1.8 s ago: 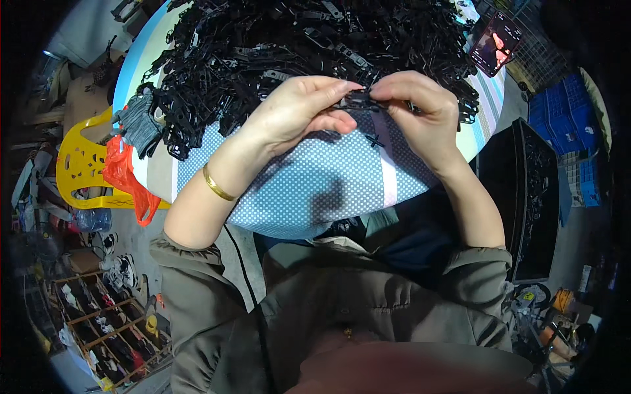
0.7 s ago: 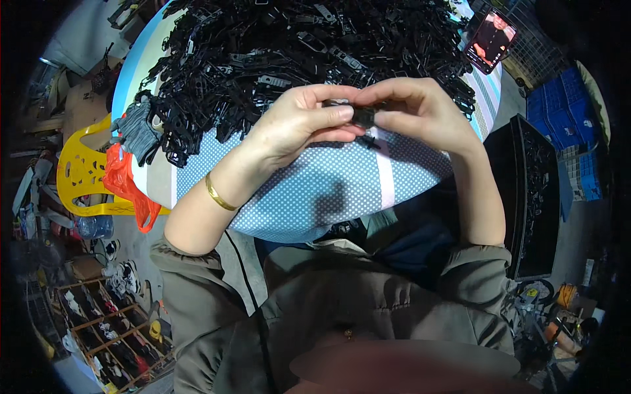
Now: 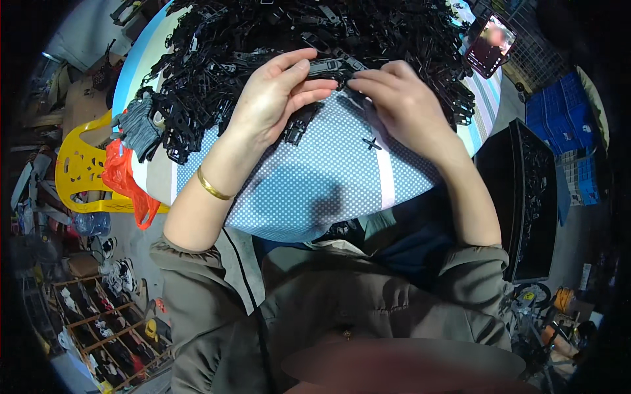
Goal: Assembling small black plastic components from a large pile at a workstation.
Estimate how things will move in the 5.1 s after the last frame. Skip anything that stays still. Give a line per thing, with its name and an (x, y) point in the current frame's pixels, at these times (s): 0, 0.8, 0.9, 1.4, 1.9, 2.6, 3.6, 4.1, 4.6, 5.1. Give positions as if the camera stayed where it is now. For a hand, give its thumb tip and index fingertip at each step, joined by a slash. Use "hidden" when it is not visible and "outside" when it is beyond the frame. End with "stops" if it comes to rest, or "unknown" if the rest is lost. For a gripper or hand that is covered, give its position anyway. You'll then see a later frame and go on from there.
black plastic buckle frame: (325, 67) (351, 93) (350, 91) (344, 91) (350, 94) hidden hidden hidden hidden hidden
black plastic buckle frame: hidden hidden hidden hidden hidden (378, 106) (362, 93) (367, 93) (347, 101) (248, 21)
left hand: (303, 58)/(312, 54) (334, 87)/(343, 76) (333, 88)/(343, 78) (344, 96)/(343, 73) (345, 98)/(348, 70) (376, 187)/(389, 165) (316, 67)/(324, 62) (338, 82)/(350, 75) (354, 108)/(357, 85) (225, 27)/(232, 19)
right hand: (377, 101)/(357, 83) (368, 90)/(368, 76) (368, 90)/(368, 77) (363, 94)/(360, 80) (363, 108)/(359, 93) (380, 121)/(384, 103) (375, 103)/(374, 83) (381, 105)/(377, 85) (366, 121)/(365, 102) (330, 95)/(323, 78)

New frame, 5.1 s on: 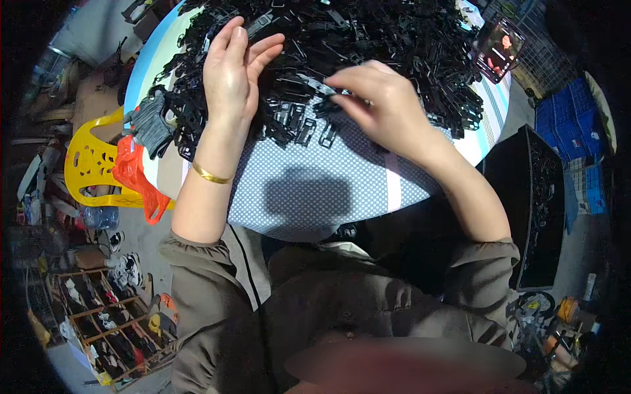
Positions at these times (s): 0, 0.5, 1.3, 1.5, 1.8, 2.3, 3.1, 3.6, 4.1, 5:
black plastic buckle frame: (260, 24) (287, 41) (354, 103) (356, 102) (357, 102) (350, 94) (374, 115) hidden hidden hidden
black plastic buckle frame: hidden hidden hidden hidden hidden hidden hidden (379, 117) (372, 110) (358, 90)
black plastic lever strip: (315, 86) (325, 59) (357, 101) (359, 99) (358, 100) (350, 92) (374, 113) hidden hidden hidden
left hand: (238, 30)/(245, 21) (259, 35)/(268, 26) (344, 86)/(360, 89) (345, 86)/(359, 88) (348, 91)/(356, 88) (355, 108)/(347, 78) (369, 119)/(375, 87) (328, 93)/(341, 78) (324, 95)/(338, 80) (339, 82)/(354, 80)
right hand: (340, 98)/(333, 82) (337, 59)/(337, 47) (373, 102)/(374, 91) (377, 102)/(377, 91) (374, 104)/(374, 94) (369, 102)/(370, 92) (397, 122)/(384, 107) (391, 119)/(388, 103) (386, 123)/(375, 103) (375, 95)/(374, 81)

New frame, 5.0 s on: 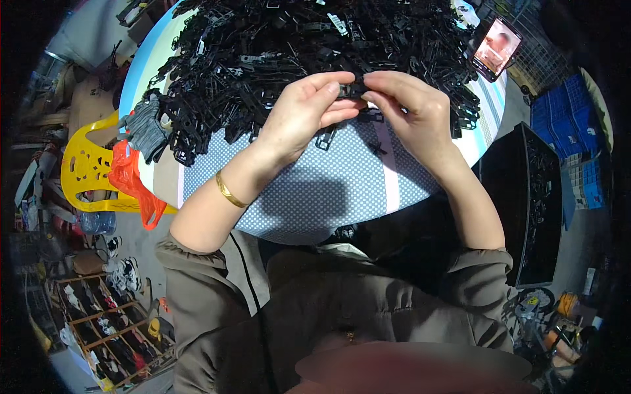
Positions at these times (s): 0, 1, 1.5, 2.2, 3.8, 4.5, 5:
black plastic buckle frame: (353, 91) (361, 102) (354, 93) (354, 93) (371, 99) hidden hidden
left hand: (334, 83)/(349, 81) (347, 92)/(357, 88) (335, 83)/(347, 80) (335, 87)/(348, 81) (353, 98)/(357, 63) (266, 82)/(265, 71) (320, 56)/(310, 32)
right hand: (370, 95)/(369, 81) (370, 41)/(368, 34) (336, 31)/(348, 23) (365, 87)/(367, 75) (382, 115)/(376, 92) (376, 119)/(368, 104) (374, 100)/(361, 93)

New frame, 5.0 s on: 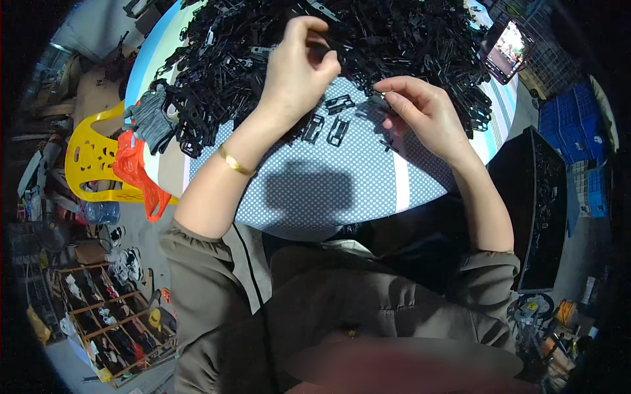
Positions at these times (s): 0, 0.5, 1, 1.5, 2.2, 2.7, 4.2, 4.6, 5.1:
black plastic buckle frame: (375, 107) (378, 90) (375, 95) (386, 126) (363, 88) (364, 95) hidden hidden hidden
black plastic buckle frame: hidden hidden hidden hidden hidden hidden hidden (386, 134) (388, 150)
left hand: (333, 50)/(324, 24) (357, 81)/(369, 77) (363, 93)/(371, 78) (387, 128)/(388, 106) (343, 78)/(359, 77) (356, 93)/(357, 81) (289, 106)/(312, 62) (315, 62)/(316, 48) (336, 86)/(334, 74)
right hand: (387, 96)/(374, 88) (391, 88)/(386, 83) (389, 88)/(393, 82) (383, 68)/(383, 59) (387, 93)/(381, 65) (383, 114)/(379, 91) (351, 142)/(340, 123) (396, 128)/(384, 107) (398, 157)/(393, 139)

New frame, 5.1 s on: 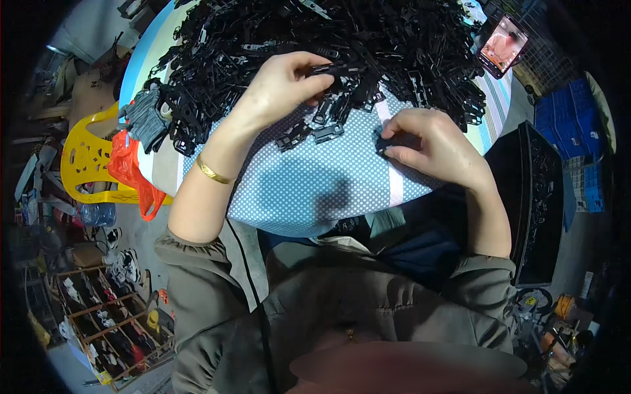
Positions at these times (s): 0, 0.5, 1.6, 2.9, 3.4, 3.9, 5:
black plastic buckle frame: (383, 144) (367, 102) (375, 101) (363, 98) (380, 135) (365, 84) (357, 91)
left hand: (330, 80)/(327, 69) (363, 113)/(362, 97) (351, 97)/(351, 82) (369, 103)/(380, 87) (381, 143)/(388, 126) (340, 78)/(355, 72) (358, 94)/(353, 70)
right hand: (393, 151)/(387, 133) (380, 117)/(381, 88) (391, 113)/(390, 87) (382, 115)/(377, 93) (338, 58)/(323, 44) (375, 53)/(369, 26) (374, 112)/(376, 82)

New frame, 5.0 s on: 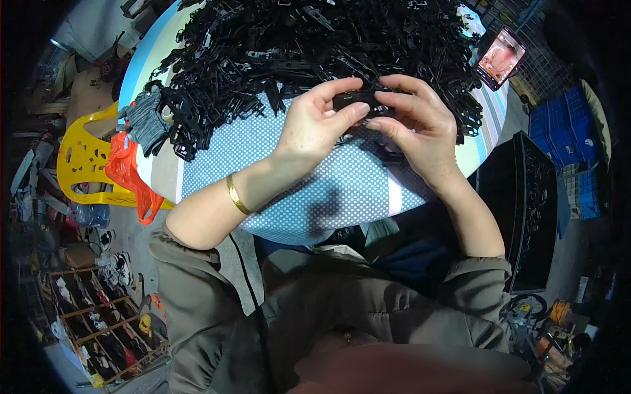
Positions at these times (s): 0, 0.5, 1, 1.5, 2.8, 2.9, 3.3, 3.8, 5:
black plastic buckle frame: (359, 102) (388, 134) hidden hidden hidden hidden hidden hidden hidden
black plastic buckle frame: hidden hidden (389, 158) (392, 111) (385, 154) (385, 153) (388, 149) (369, 101) (378, 121)
left hand: (359, 106)/(355, 82) (382, 138)/(389, 98) (376, 116)/(359, 94) (370, 116)/(363, 100) (387, 154)/(391, 145) (386, 153)/(389, 145) (383, 139)/(386, 134) (350, 95)/(360, 88) (375, 124)/(381, 90)
right hand: (375, 124)/(378, 95) (411, 142)/(398, 124) (398, 170)/(396, 150) (406, 123)/(406, 99) (335, 60)/(328, 53) (331, 56)/(326, 50) (347, 55)/(347, 48) (398, 111)/(386, 73) (390, 138)/(382, 113)

